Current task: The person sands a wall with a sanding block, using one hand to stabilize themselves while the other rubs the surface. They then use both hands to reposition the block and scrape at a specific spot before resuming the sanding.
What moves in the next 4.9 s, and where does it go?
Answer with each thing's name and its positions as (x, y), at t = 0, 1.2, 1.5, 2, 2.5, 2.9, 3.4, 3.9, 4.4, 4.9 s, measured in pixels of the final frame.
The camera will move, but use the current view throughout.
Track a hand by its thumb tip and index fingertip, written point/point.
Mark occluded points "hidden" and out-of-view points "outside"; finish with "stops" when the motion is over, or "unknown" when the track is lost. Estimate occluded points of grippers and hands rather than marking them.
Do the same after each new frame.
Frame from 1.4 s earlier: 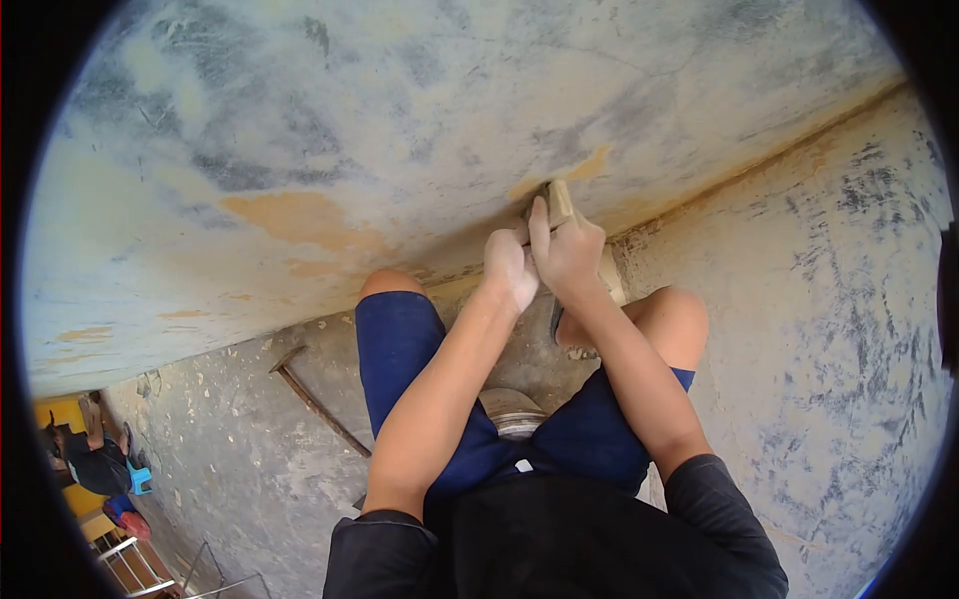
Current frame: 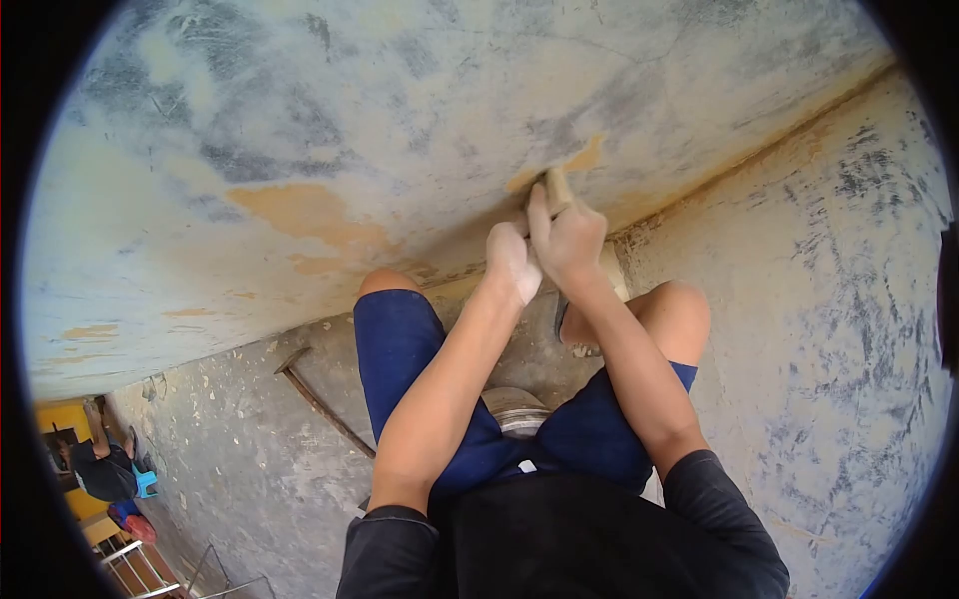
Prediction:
sanding block wrapped in dark sandpaper: (550, 199) (537, 204) (576, 164) (553, 183) (545, 208) (557, 205) (561, 199) (573, 175) (585, 167) (572, 176)
left hand: (527, 207)/(544, 203) (514, 215)/(526, 204) (535, 185)/(553, 176) (520, 202)/(542, 189) (528, 219)/(545, 207) (539, 208)/(552, 198) (533, 207)/(549, 195) (535, 196)/(552, 180) (548, 193)/(564, 179) (543, 194)/(561, 180)
right hand: (537, 189)/(548, 190) (522, 197)/(532, 189) (560, 149)/(562, 164) (533, 172)/(538, 184) (534, 196)/(543, 186) (542, 195)/(552, 203) (544, 185)/(552, 193) (557, 167)/(564, 177) (563, 158)/(573, 164) (559, 166)/(565, 172)

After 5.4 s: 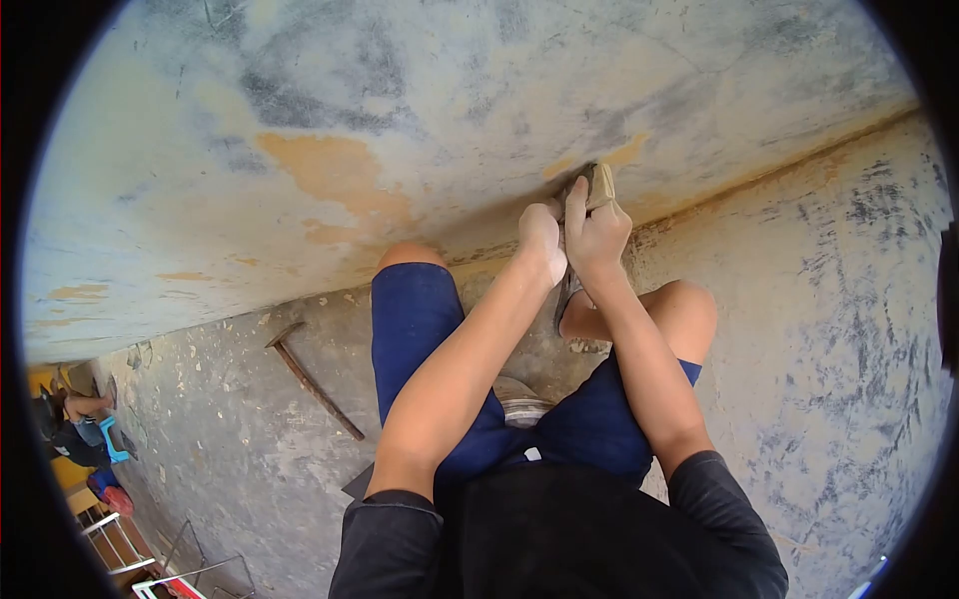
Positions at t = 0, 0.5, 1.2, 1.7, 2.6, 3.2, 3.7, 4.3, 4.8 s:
sanding block wrapped in dark sandpaper: (590, 192) (597, 185) (590, 187) (583, 195) (566, 209) (579, 228) (588, 223) (576, 223) (557, 225)
left hand: (556, 197)/(578, 188) (569, 193)/(589, 183) (564, 193)/(581, 178) (554, 203)/(572, 187) (533, 226)/(549, 210) (551, 204)/(546, 191) (573, 210)/(555, 187) (582, 217)/(561, 201) (580, 228)/(552, 240)
right hand: (580, 176)/(584, 189) (594, 162)/(595, 172) (579, 176)/(585, 185) (568, 184)/(574, 193) (560, 205)/(563, 230) (596, 251)/(592, 232) (608, 239)/(606, 234) (580, 264)/(618, 218) (570, 254)/(586, 221)

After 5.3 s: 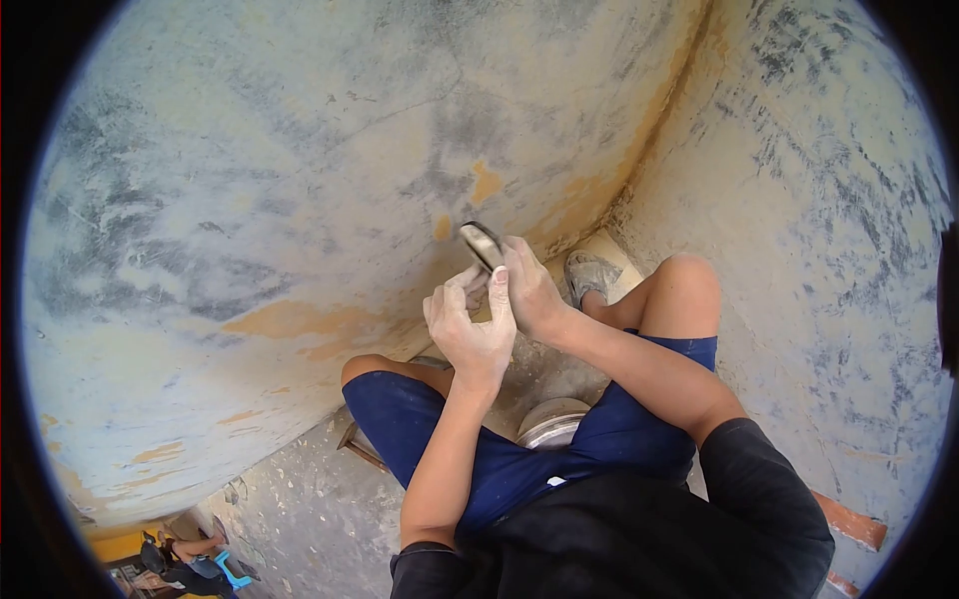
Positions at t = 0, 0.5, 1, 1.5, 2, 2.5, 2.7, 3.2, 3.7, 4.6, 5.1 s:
sanding block wrapped in dark sandpaper: (484, 247) (517, 215) (543, 176) (524, 162) (556, 126) (483, 207) (537, 110) (528, 129) (503, 166) (510, 160) (487, 205)
left hand: (499, 273)/(481, 276) (452, 258)/(420, 260) (449, 222)/(380, 216) (368, 218)/(273, 231) (298, 199)/(207, 213) (357, 204)/(279, 203) (355, 201)/(279, 201) (382, 195)/(282, 200) (394, 199)/(285, 200) (395, 197)/(288, 198) unknown
right hand: (490, 274)/(496, 236) (494, 244)/(516, 203) (532, 190)/(569, 151) (513, 177)/(544, 140) (543, 138)/(581, 106) (472, 214)/(521, 180) (506, 128)/(575, 99) (500, 140)/(562, 116) (479, 180)/(540, 149) (486, 170)/(552, 140) (471, 212)/(521, 182)

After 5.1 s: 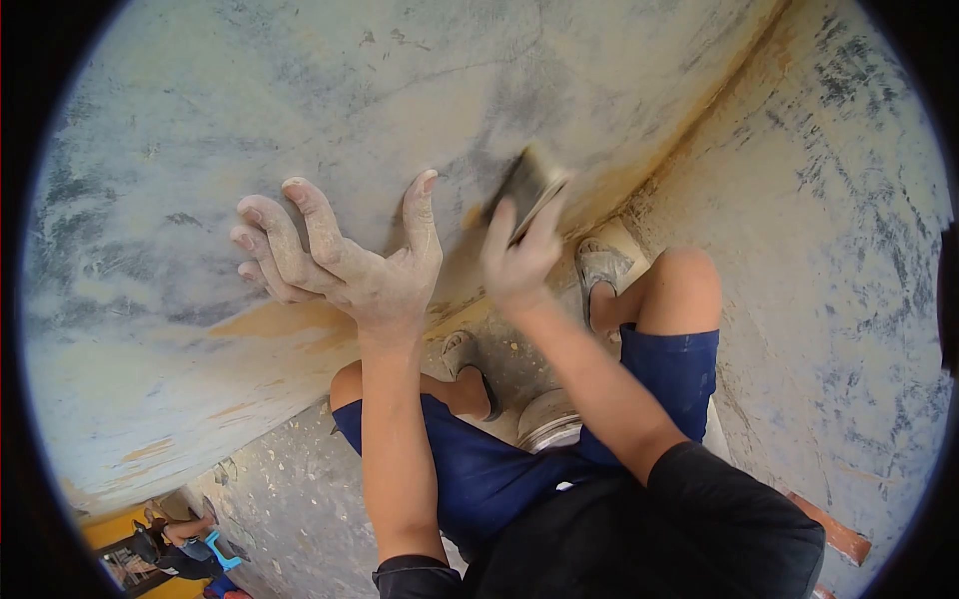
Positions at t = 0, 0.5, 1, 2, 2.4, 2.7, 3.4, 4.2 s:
sanding block wrapped in dark sandpaper: (527, 193) (508, 218) (512, 206) (565, 137) (515, 199) (533, 172) (596, 98) (531, 182)
right hand: (508, 200)/(570, 172) (496, 222)/(549, 188) (499, 211)/(559, 178) (543, 141)/(627, 116) (501, 196)/(564, 162) (512, 181)/(573, 144) (564, 118)/(634, 88) (511, 193)/(558, 152)

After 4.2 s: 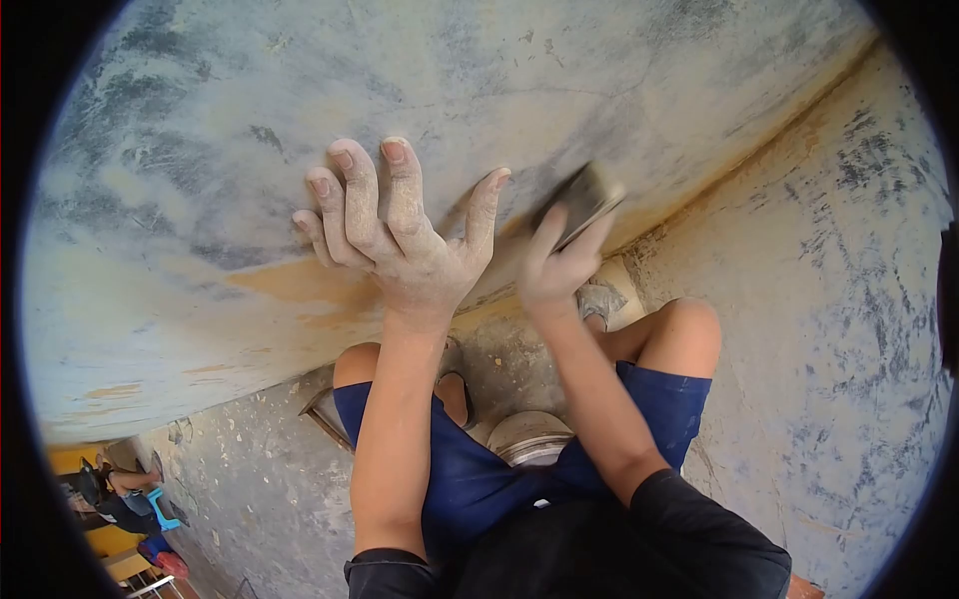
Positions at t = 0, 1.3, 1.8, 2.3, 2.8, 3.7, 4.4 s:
sanding block wrapped in dark sandpaper: (577, 205) (555, 229) (551, 228) (560, 223) (569, 213) (517, 243) (535, 217)
right hand: (558, 211)/(607, 184) (543, 225)/(591, 201) (540, 225)/(591, 201) (545, 221)/(592, 199) (550, 211)/(601, 191) (498, 242)/(549, 215) (508, 220)/(573, 198)

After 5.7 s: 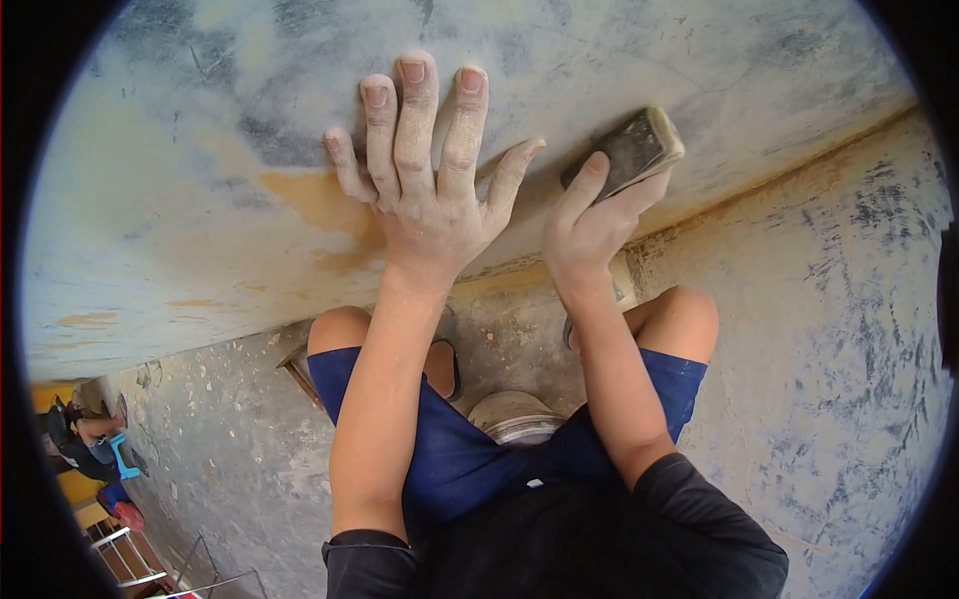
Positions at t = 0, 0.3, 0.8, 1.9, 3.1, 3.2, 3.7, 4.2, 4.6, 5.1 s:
sanding block wrapped in dark sandpaper: (625, 156) (552, 214) (575, 203) (621, 160) (552, 212) (614, 163) (629, 160) (634, 157) (617, 168) (660, 140)
right hand: (583, 168)/(661, 153) (532, 216)/(584, 195) (557, 200)/(614, 183) (594, 160)/(656, 137) (531, 215)/(581, 189) (566, 176)/(632, 155) (592, 173)/(650, 155) (601, 158)/(665, 138) (585, 163)/(653, 142) (628, 143)/(705, 135)

